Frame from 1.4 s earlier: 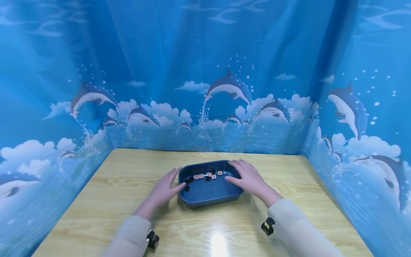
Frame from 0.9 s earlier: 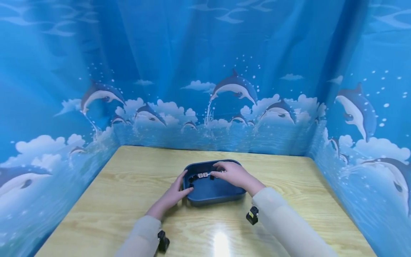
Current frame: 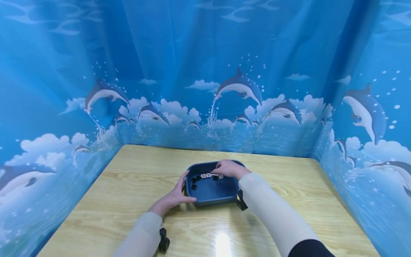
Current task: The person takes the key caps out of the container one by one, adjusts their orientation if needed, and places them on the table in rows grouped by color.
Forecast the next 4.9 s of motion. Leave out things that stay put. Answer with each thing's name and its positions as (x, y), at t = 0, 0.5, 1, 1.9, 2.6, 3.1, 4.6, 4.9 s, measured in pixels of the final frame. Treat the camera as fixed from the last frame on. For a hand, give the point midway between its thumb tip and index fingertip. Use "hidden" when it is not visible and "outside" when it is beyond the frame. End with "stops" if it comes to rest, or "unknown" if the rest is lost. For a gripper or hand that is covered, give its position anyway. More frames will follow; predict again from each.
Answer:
pale pink keycap: (221, 176) (222, 178) (223, 179) (231, 183) (244, 193) (248, 205) stops
right hand: (212, 173) (219, 180) (223, 181) (230, 182) (243, 194) (248, 206) stops

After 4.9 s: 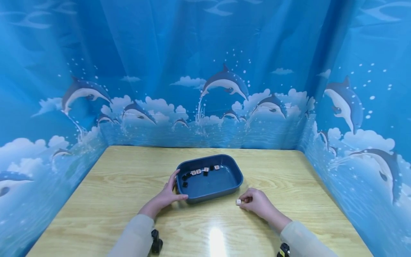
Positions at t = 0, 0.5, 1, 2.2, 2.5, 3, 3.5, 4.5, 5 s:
pale pink keycap: (216, 167) (216, 167) (216, 167) (216, 168) (219, 171) (220, 173) (226, 173) (247, 184) (247, 195)
right hand: (239, 203) (235, 188) (222, 174) (215, 171) (216, 175) (220, 176) (226, 176) (246, 186) (246, 198)

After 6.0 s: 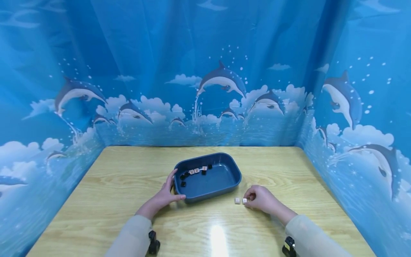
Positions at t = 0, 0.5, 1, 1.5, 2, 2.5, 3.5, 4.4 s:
right hand: (244, 203) (244, 203) (245, 198) (240, 183) (221, 171) (209, 169) (205, 173) (208, 176)

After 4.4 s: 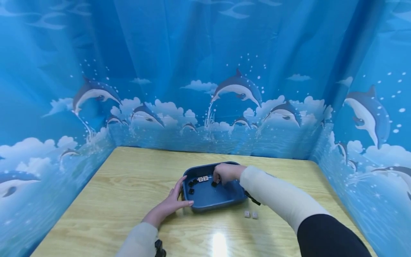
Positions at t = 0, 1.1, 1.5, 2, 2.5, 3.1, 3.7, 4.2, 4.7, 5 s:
pale pink keycap: hidden hidden (235, 186) (246, 187) (262, 195) (266, 209) (265, 215) stops
right hand: (217, 184) (224, 186) (232, 186) (243, 189) (258, 197) (265, 210) (264, 217) stops

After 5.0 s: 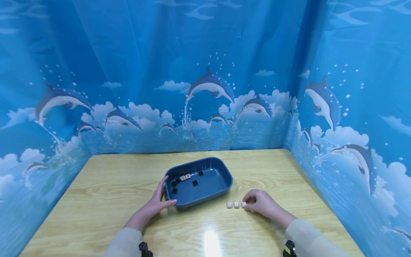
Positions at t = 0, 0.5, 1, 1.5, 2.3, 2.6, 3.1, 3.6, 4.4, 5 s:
pale pink keycap: (187, 176) (187, 176) (187, 176) (187, 176) (187, 176) hidden hidden hidden (199, 179) (210, 179)
right hand: (243, 206) (239, 190) (218, 180) (200, 178) (189, 180) (186, 181) (188, 180) (190, 182) (198, 180) (209, 180)

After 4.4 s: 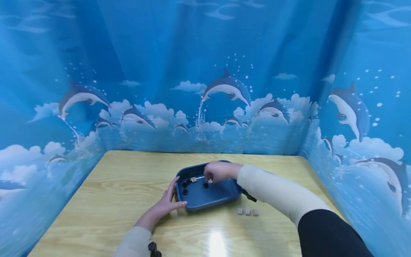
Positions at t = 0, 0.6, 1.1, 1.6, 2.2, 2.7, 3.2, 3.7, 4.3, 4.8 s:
pale pink keycap: (211, 181) (222, 183) (236, 184) (251, 192) (263, 206) (264, 211) stops
right hand: (209, 183) (220, 183) (234, 186) (249, 193) (262, 207) (263, 212) (263, 213) (264, 210) (248, 192) (222, 181)

